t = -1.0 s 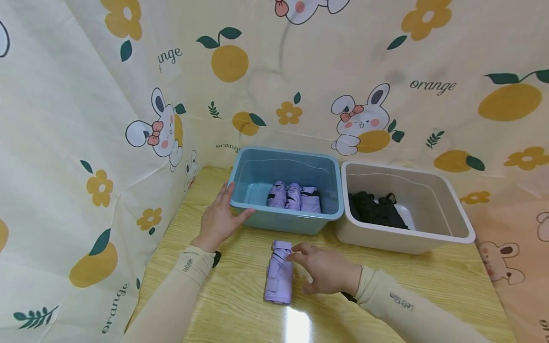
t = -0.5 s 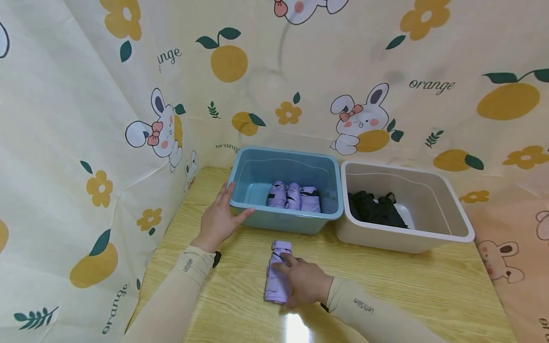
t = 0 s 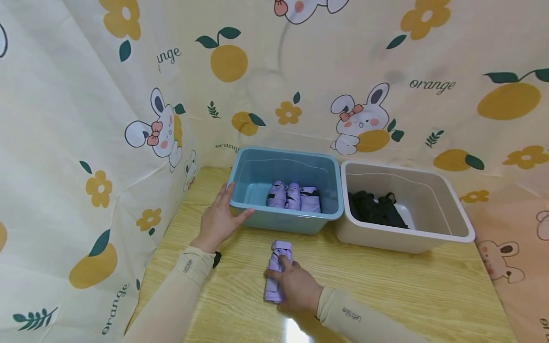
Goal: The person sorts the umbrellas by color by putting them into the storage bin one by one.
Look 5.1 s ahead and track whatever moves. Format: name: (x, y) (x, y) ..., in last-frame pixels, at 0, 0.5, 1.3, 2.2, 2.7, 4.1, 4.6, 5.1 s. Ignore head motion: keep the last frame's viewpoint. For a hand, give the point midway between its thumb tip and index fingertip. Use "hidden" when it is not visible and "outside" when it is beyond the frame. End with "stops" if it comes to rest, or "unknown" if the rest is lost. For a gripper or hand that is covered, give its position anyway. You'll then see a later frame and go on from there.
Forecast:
folded lavender umbrella: (278, 273) (278, 273) (278, 273) (278, 273) (278, 273) (298, 281) (320, 264) (323, 221)
right hand: (277, 289) (277, 287) (276, 288) (275, 289) (277, 289) (295, 299) (318, 286) (323, 242)

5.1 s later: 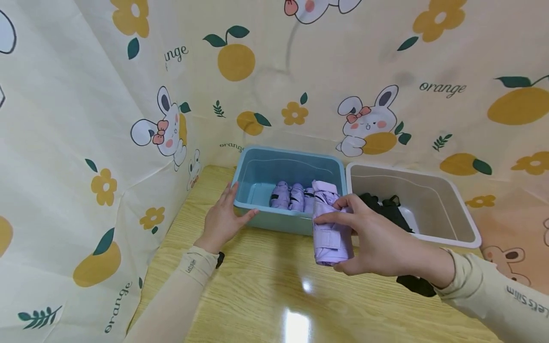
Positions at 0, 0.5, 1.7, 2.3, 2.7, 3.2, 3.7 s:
folded lavender umbrella: (330, 225) (309, 189) (275, 183) (268, 185) (263, 188) (264, 192) (265, 194)
right hand: (330, 246) (309, 204) (275, 189) (269, 190) (265, 193) (265, 201) (266, 202)

